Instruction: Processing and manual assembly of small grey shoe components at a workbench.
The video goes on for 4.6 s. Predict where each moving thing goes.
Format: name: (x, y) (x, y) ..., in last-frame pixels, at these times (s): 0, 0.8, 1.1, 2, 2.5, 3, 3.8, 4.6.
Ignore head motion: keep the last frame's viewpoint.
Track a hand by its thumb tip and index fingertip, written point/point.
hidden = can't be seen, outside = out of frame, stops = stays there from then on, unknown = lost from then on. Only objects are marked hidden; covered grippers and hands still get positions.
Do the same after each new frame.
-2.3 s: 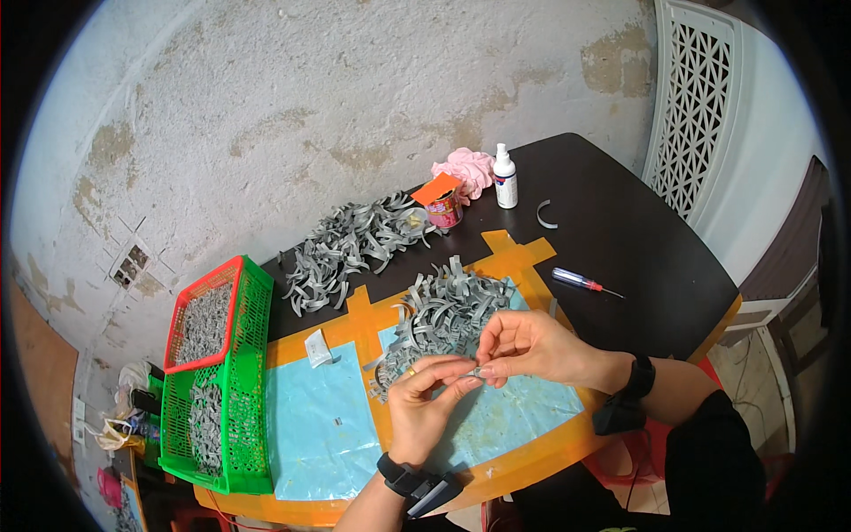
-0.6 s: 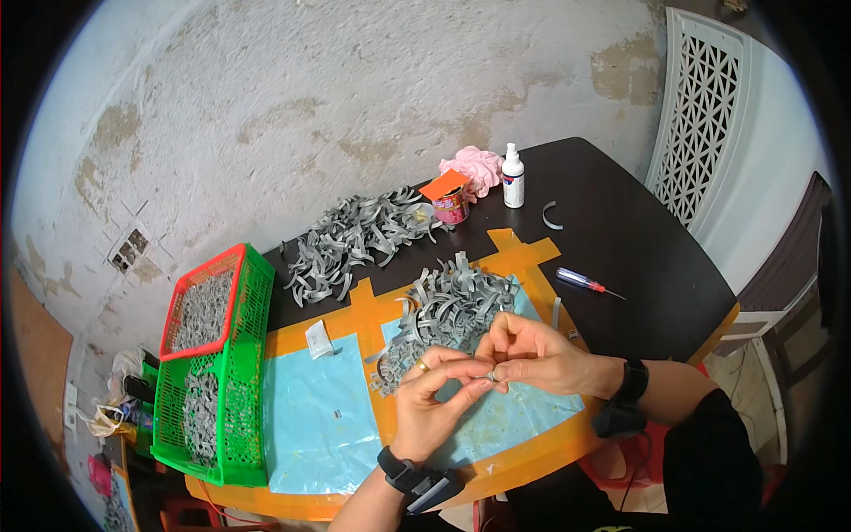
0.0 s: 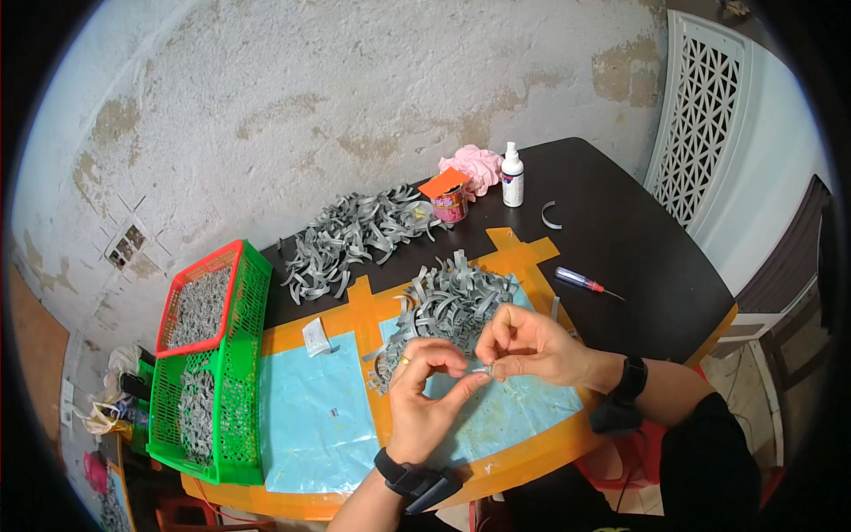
grey strap with small buckle: (483, 371) (482, 368) (482, 369) (287, 342) hidden hidden hidden hidden
curved grey strap: (555, 309) (555, 309) (555, 309) (540, 318) (533, 322) (496, 353) (485, 353) (486, 350)
left hand: (487, 378)/(478, 360) (480, 380)/(475, 372) (477, 379)/(471, 373) (277, 352)/(274, 345) (198, 388)/(188, 372) (480, 360)/(474, 350) (456, 375)/(453, 360) (478, 365)/(464, 335)
right hand: (499, 370)/(511, 346) (495, 373)/(493, 365) (500, 376)/(499, 367) (527, 287)/(521, 282) (552, 316)/(548, 309) (511, 355)/(506, 344) (497, 353)/(497, 351) (502, 347)/(500, 346)

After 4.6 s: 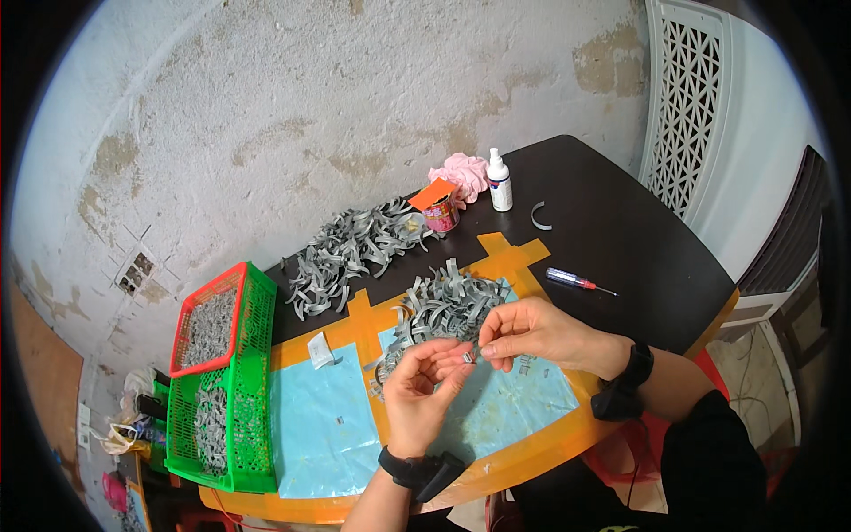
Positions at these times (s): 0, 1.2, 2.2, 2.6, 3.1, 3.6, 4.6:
left hand: (469, 369)/(453, 341) (464, 365)/(449, 343) (470, 367)/(454, 345) (475, 371)/(459, 352) (481, 374)/(474, 357) (469, 367)/(464, 354) (470, 369)/(465, 357)
right hand: (491, 350)/(490, 349) (492, 359)/(485, 357) (490, 356)/(487, 352) (492, 360)/(489, 353) (495, 369)/(496, 359) (492, 368)/(486, 357) (494, 358)/(494, 356)

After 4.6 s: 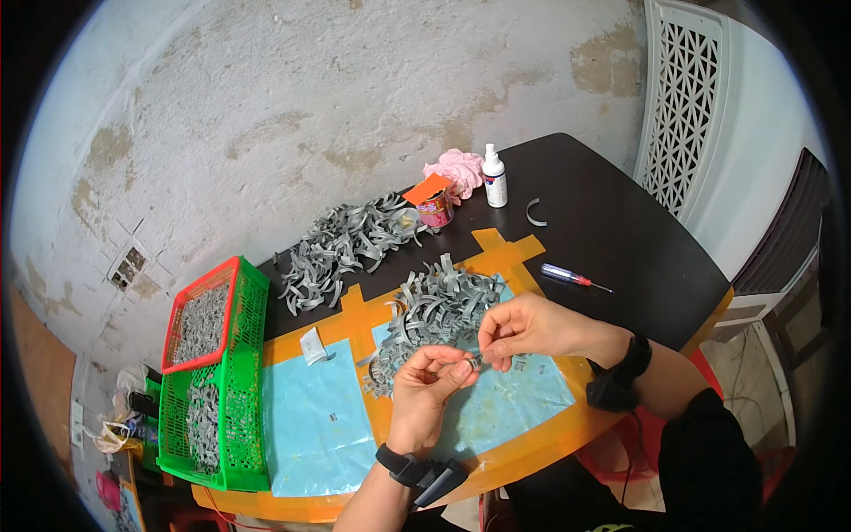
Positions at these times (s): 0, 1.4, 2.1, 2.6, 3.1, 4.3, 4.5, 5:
curved grey strap: (476, 359) (469, 361) (471, 356) (479, 346) (464, 348) (486, 362) (496, 368) (473, 363)
small metal buckle: (475, 362) (469, 363) (471, 357) (478, 346) (471, 357) (484, 368) (494, 373) (475, 362)
left hand: (466, 366)/(461, 353) (465, 362)/(456, 356) (456, 356)/(449, 355) (454, 355)/(454, 340) (472, 364)/(460, 358) (479, 377)/(477, 365) (486, 384)/(485, 371) (480, 373)/(466, 355)
right hand: (489, 354)/(489, 353) (483, 360)/(474, 357) (489, 355)/(491, 347) (496, 340)/(497, 334) (480, 352)/(473, 332) (494, 351)/(493, 358) (501, 353)/(499, 362) (489, 356)/(482, 352)

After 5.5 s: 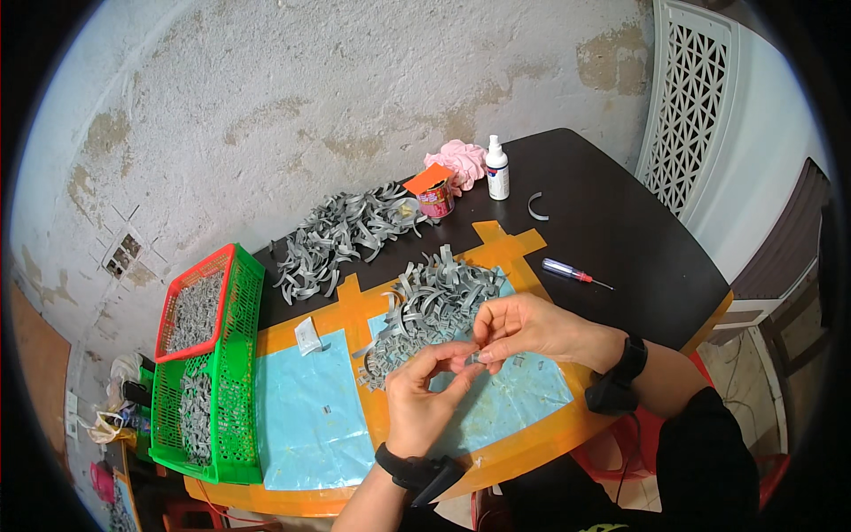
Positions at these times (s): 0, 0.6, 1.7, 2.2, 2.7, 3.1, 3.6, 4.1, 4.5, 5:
right hand: (487, 355)/(486, 345) (489, 357)/(484, 342) (485, 358)/(480, 336) (486, 363)/(479, 340) (485, 361)/(481, 344) (482, 356)/(485, 342) (488, 352)/(480, 334) (486, 359)/(480, 337) (488, 346)/(487, 323) (484, 352)/(489, 329)

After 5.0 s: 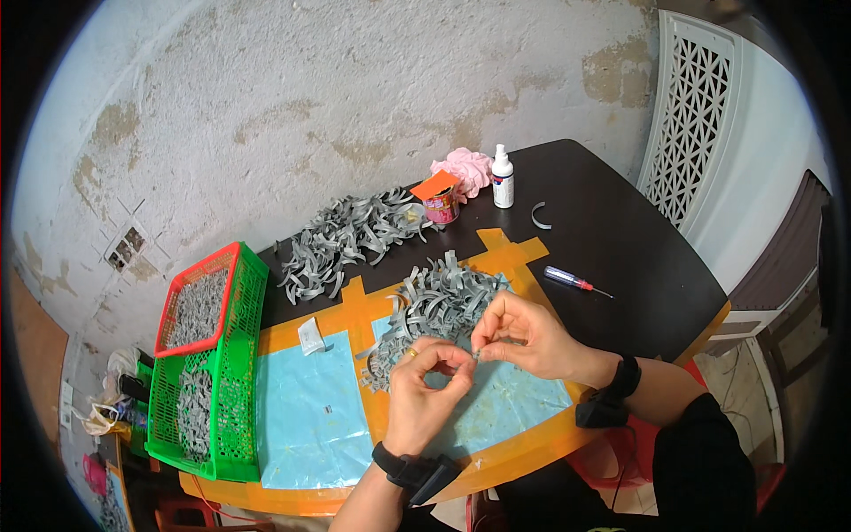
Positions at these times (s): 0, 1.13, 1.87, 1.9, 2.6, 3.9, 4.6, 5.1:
curved grey strap: hidden hidden hidden hidden (472, 309) (475, 340) (462, 342) (463, 349)
left hand: (471, 366)/(468, 361) (478, 371)/(468, 361) (184, 366)/(190, 373) (177, 373)/(182, 379) (429, 373)/(423, 358) (438, 349)/(443, 339) (439, 349)/(445, 336) (449, 356)/(455, 341)
right hand: (487, 357)/(493, 334) (489, 363)/(480, 343) (490, 308)/(481, 296) (488, 307)/(481, 297) (489, 309)/(482, 306) (486, 328)/(476, 325) (477, 349)/(462, 331) (479, 351)/(466, 327)

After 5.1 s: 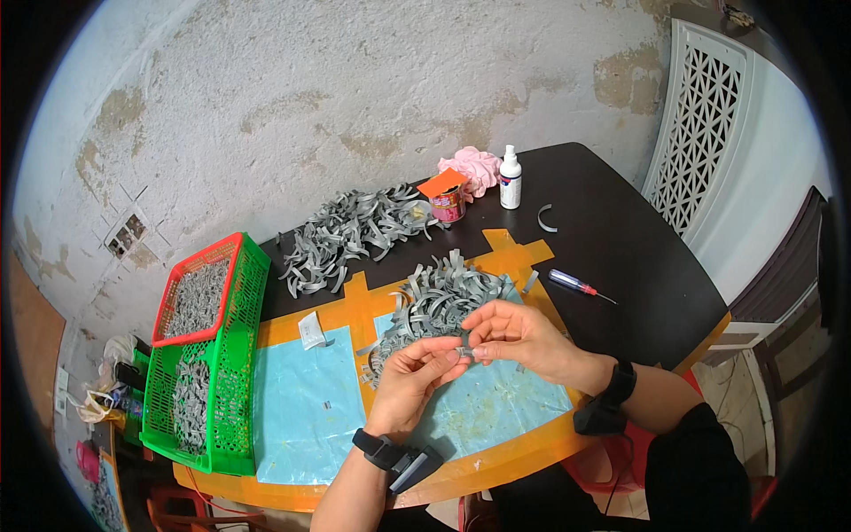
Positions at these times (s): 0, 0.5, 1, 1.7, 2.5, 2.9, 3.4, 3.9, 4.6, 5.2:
curved grey strap: (465, 348) (467, 351) (471, 358) stops
small metal buckle: (463, 351) (463, 356) (469, 362) (466, 364) (461, 362) (461, 361) (473, 366) stops
left hand: (451, 355)/(458, 341) (454, 359)/(460, 345) (460, 363)/(466, 352) (460, 365)/(469, 354) (458, 360)/(461, 350) (456, 362)/(459, 351) (463, 368)/(468, 357) (469, 365)/(471, 357) (466, 359)/(465, 353) (464, 358)/(465, 352)
right hand: (482, 352)/(470, 327) (484, 353)/(472, 331) (484, 361)/(470, 330) (483, 366)/(468, 329) (490, 354)/(472, 352) (491, 371)/(477, 370) (487, 366)/(485, 360) (485, 363)/(482, 359) (485, 358)/(479, 354) (481, 357)/(471, 350)

